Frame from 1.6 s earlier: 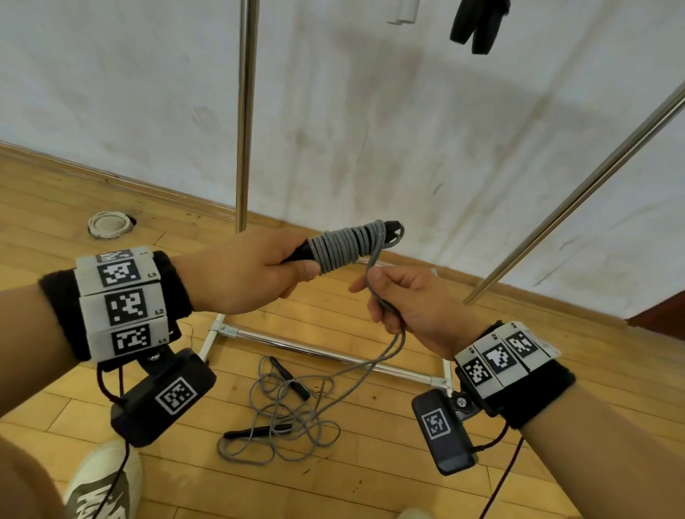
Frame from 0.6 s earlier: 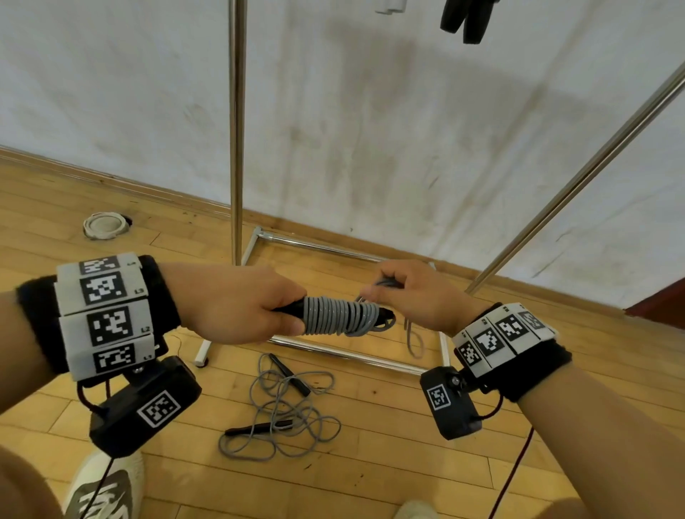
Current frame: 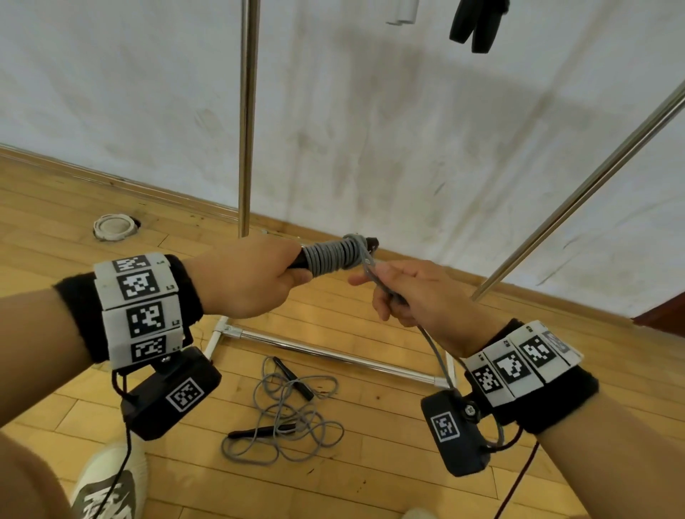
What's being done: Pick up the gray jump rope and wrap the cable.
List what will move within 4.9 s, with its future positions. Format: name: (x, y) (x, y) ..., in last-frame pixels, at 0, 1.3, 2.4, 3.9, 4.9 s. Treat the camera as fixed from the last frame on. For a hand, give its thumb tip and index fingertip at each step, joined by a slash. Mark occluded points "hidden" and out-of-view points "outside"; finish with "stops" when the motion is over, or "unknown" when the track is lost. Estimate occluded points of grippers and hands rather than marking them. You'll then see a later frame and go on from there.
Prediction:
gray jump rope with black handles: (335, 256) (355, 315) (349, 238) (318, 250) (319, 260)
left hand: (313, 271)/(298, 277) (323, 320)/(306, 329) (324, 252)/(314, 266) (350, 263)/(338, 258) (344, 257)/(330, 275)
right hand: (377, 261)/(353, 281) (371, 322)/(379, 328) (364, 252)/(346, 270) (334, 278)/(326, 253) (351, 260)/(355, 244)

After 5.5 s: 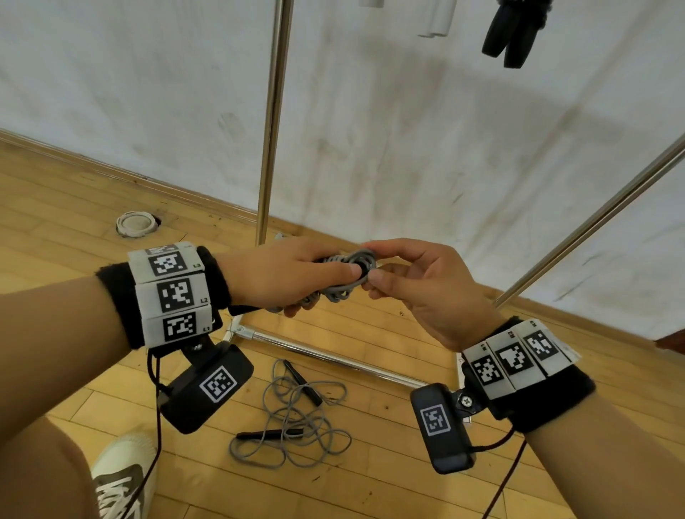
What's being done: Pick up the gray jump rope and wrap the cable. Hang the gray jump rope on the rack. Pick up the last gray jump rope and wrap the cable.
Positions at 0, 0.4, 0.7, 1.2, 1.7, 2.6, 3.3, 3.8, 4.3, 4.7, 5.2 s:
gray jump rope with black handles: (342, 273) (343, 274) (345, 286) (350, 262) (346, 272) (340, 301) (371, 300) (432, 247) (548, 79) outside outside
left hand: (365, 263)/(349, 288) (374, 279)/(359, 293) (387, 304)/(357, 299) (370, 282)/(379, 252) (348, 290)/(367, 273) (367, 274)/(377, 279) (393, 238)/(396, 246) (507, 138)/(496, 157) outside outside outside
right hand: (375, 276)/(364, 250) (372, 265)/(375, 260) (375, 264)/(371, 272) (426, 225)/(421, 228) (417, 229)/(415, 230) (424, 227)/(422, 228) (423, 252)/(431, 236) (540, 163)/(528, 159) outside outside outside

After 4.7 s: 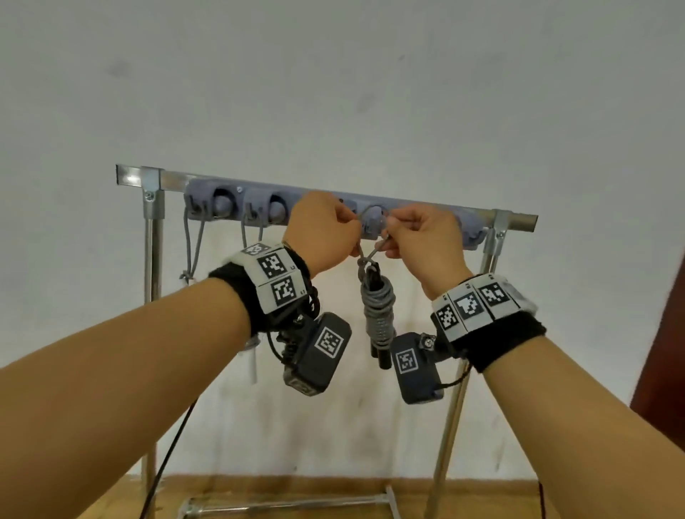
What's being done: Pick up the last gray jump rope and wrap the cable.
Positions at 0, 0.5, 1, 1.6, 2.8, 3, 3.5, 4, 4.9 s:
gray jump rope with black handles: (378, 310) (363, 329) stops
left hand: (348, 226)/(360, 244) (349, 267)/(345, 259) outside outside outside outside outside outside outside
right hand: (390, 220)/(386, 221) (373, 268)/(382, 247) outside outside outside outside (331, 507)/outside (373, 504)/outside outside

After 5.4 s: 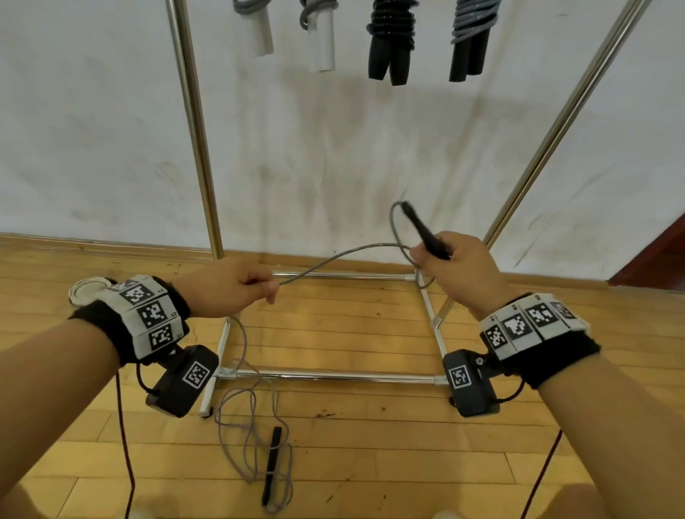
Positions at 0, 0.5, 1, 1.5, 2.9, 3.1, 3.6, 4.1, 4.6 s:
gray jump rope with black handles: (294, 280) (279, 337) (287, 295) (313, 306) (331, 325) (315, 351) (308, 318) (319, 338) (293, 352)
left hand: (276, 281)/(272, 301) (328, 274)/(321, 300) (278, 296)/(270, 313) (304, 291)/(299, 310) (309, 304)/(305, 322) (325, 285)/(305, 303) (293, 315)/(285, 334) (292, 297)/(296, 311) (315, 291)/(309, 309)
right hand: (412, 245)/(417, 256) (335, 289)/(334, 280) (381, 253)/(385, 265) (389, 284)/(389, 276) (368, 278)/(370, 267) (332, 287)/(336, 295) (363, 241)/(378, 258) (377, 264)/(383, 254) (335, 273)/(350, 290)

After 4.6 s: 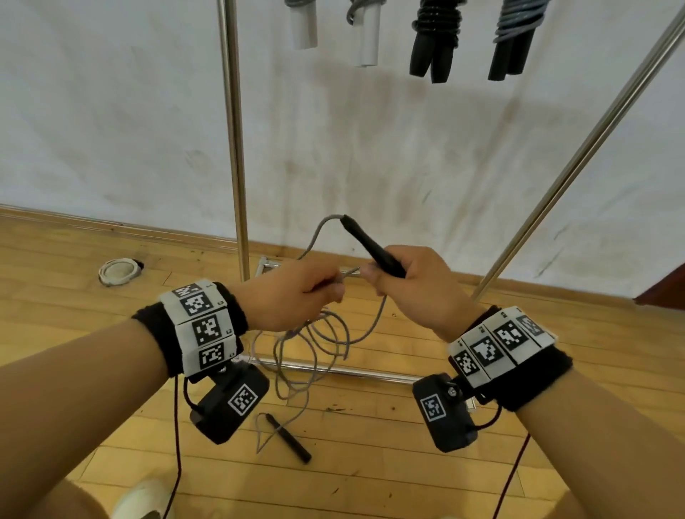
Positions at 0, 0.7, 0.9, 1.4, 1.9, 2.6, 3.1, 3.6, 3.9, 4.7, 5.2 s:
gray jump rope with black handles: (321, 337) (331, 337) (318, 350) (330, 334) (328, 332) (307, 346) (325, 343) (328, 344) (307, 369) (322, 358) (346, 333)
left hand: (342, 282)/(335, 299) (306, 287)/(305, 301) (334, 293)/(322, 307) (300, 283)/(304, 290) (289, 272)/(282, 292) (306, 276)/(318, 280) (290, 278)/(297, 271) (318, 269)/(324, 290) (337, 274)/(331, 289) (332, 275)/(328, 300) (296, 307)/(292, 321)
right hand: (363, 265)/(375, 283) (424, 252)/(422, 241) (369, 279)/(366, 271) (381, 256)/(390, 268) (420, 250)/(418, 252) (369, 270)/(387, 284) (415, 243)/(422, 255) (385, 266)/(373, 254) (354, 274)/(365, 288) (364, 278)/(357, 273) (395, 232)/(399, 246)

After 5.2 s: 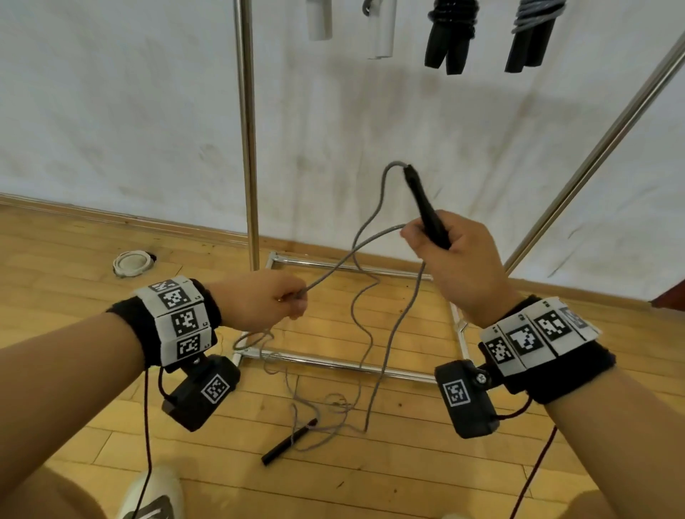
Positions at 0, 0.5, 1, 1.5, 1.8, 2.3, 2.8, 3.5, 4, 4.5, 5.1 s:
gray jump rope with black handles: (355, 326) (343, 347) (332, 343) (353, 346) (318, 356) (344, 330) (341, 348) (346, 315) (345, 356) (345, 321) (363, 321)
left hand: (306, 300)/(302, 313) (323, 285)/(314, 307) (306, 289)/(322, 290) (314, 276)/(325, 289) (341, 262)/(340, 282) (306, 308)/(305, 323) (344, 279)/(340, 305) (321, 299)/(322, 314) (328, 274)/(317, 297) (321, 305)/(317, 315) (318, 300)/(313, 294)
right hand: (407, 225)/(411, 240) (392, 250)/(387, 248) (389, 243)/(397, 258) (424, 244)/(420, 231) (348, 280)/(350, 281) (413, 213)/(424, 229) (369, 279)/(365, 259) (416, 215)/(421, 234) (360, 286)/(356, 281) (392, 224)/(396, 237) (428, 223)/(417, 243)

